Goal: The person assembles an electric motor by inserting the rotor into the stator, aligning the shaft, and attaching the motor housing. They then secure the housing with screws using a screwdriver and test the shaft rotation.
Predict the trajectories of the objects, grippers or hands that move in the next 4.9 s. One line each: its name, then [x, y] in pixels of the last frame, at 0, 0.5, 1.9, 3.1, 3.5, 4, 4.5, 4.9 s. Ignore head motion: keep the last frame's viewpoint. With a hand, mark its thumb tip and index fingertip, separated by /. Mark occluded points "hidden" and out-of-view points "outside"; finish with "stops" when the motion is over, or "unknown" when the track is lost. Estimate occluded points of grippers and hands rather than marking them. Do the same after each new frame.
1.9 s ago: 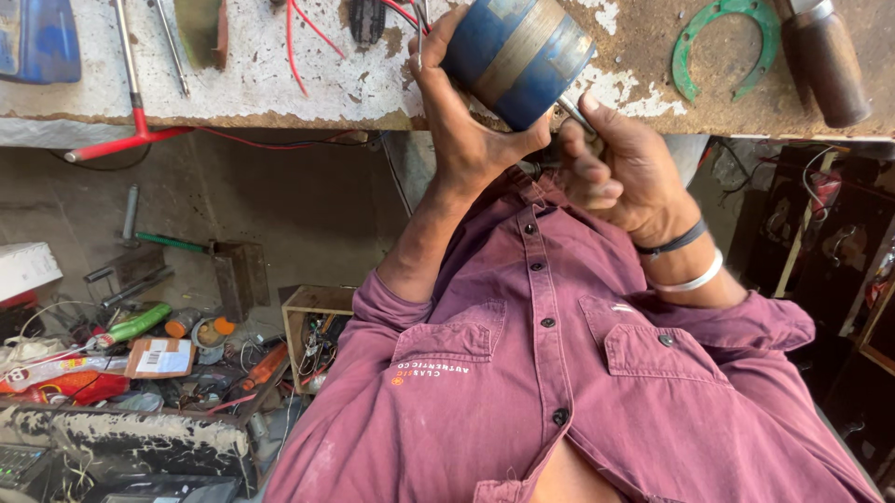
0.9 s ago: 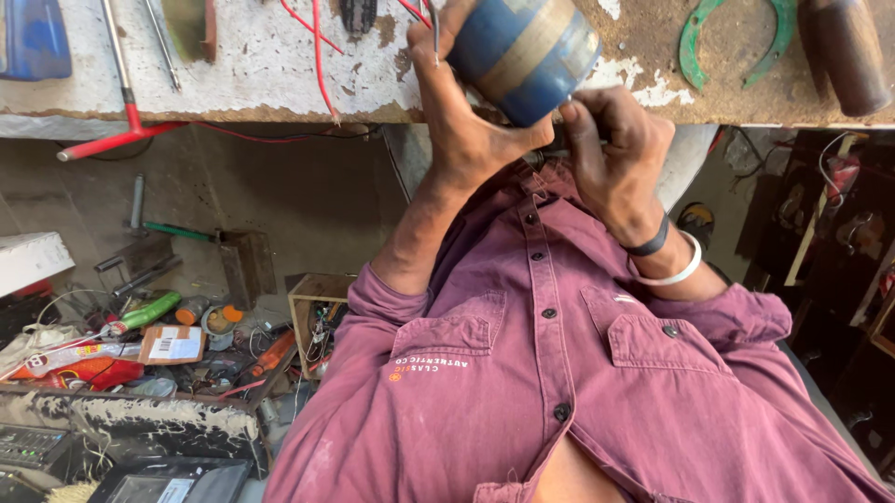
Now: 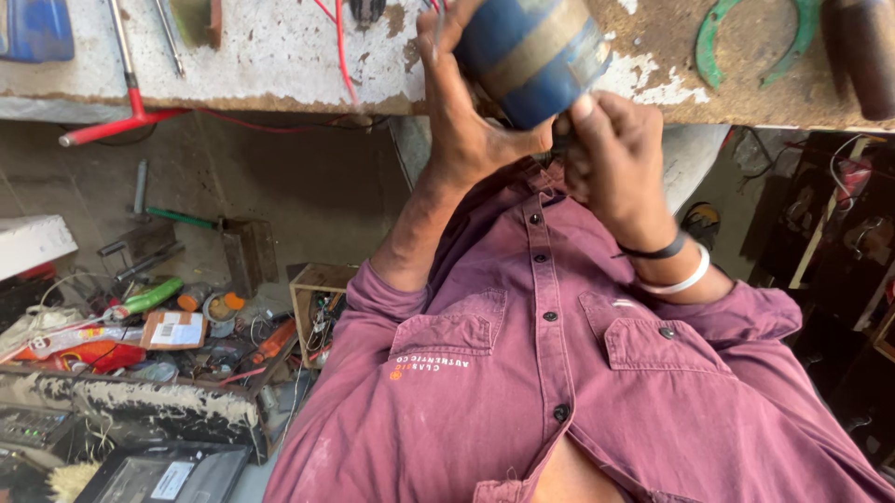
blue electric motor with wires: [533, 53] [516, 53] [547, 37] [584, 71] [553, 96] [561, 63] [481, 11] [462, 3]
left hand: [569, 121]/[465, 9] [554, 114]/[461, 5] [569, 96]/outside [620, 108]/[557, 13] [552, 196]/[511, 26] [584, 114]/outside [511, 104]/outside [506, 74]/outside
right hand: [585, 104]/[573, 132] [581, 102]/[551, 145] [612, 3]/[616, 3] [571, 156]/outside [561, 141]/[577, 1] [625, 123]/[645, 89] [518, 90]/[536, 71] [490, 65]/[489, 76]

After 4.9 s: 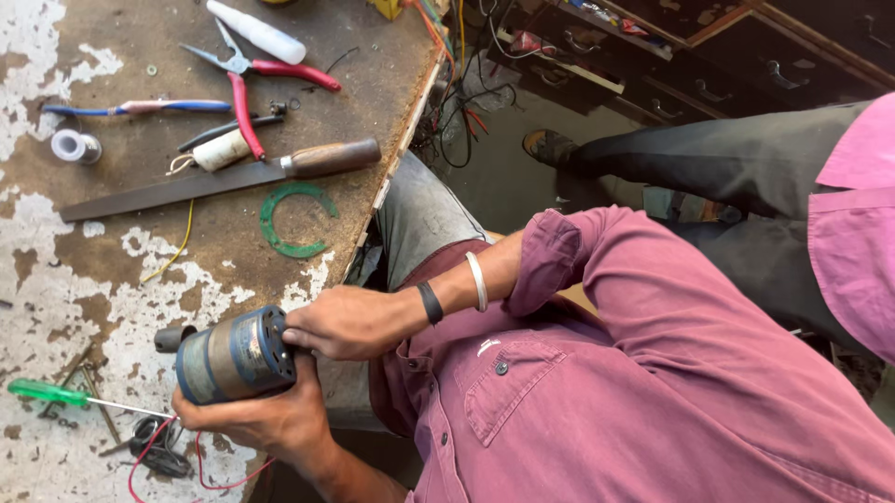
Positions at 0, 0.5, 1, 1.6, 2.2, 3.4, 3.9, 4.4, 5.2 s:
blue electric motor with wires: [235, 358] [238, 356] [241, 357] [242, 356] [239, 357] [285, 313] [276, 321] [271, 323] [256, 322]
left hand: [301, 333]/[184, 391] [305, 338]/[186, 386] [309, 333]/[191, 390] [307, 340]/[187, 387] [303, 326]/[178, 394] [324, 302]/[208, 356] [331, 301]/[202, 355] [338, 315]/[194, 347] [311, 289]/[197, 342]
right hand: [291, 342]/[304, 339] [292, 337]/[309, 342] [300, 348]/[317, 344] [327, 341]/[321, 328] [302, 347]/[316, 333] [330, 302]/[361, 304] [334, 325]/[339, 300] [284, 281]/[217, 280] [301, 278]/[297, 260]

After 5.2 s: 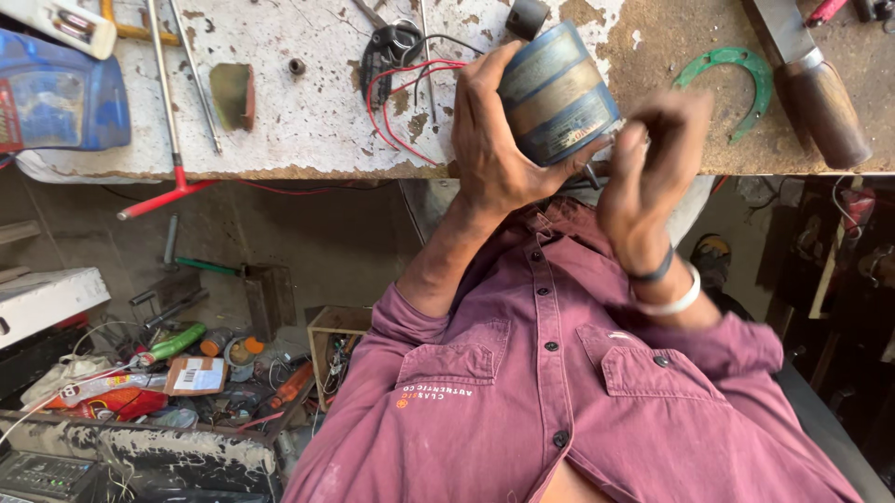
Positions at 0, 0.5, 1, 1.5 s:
left hand: [610, 140]/[513, 42] [606, 127]/[503, 41] [599, 124]/[495, 48] [587, 105]/[484, 33]
right hand: [622, 124]/[622, 103] [586, 146]/[587, 159] [577, 155]/[583, 160] [568, 139]/[580, 139]

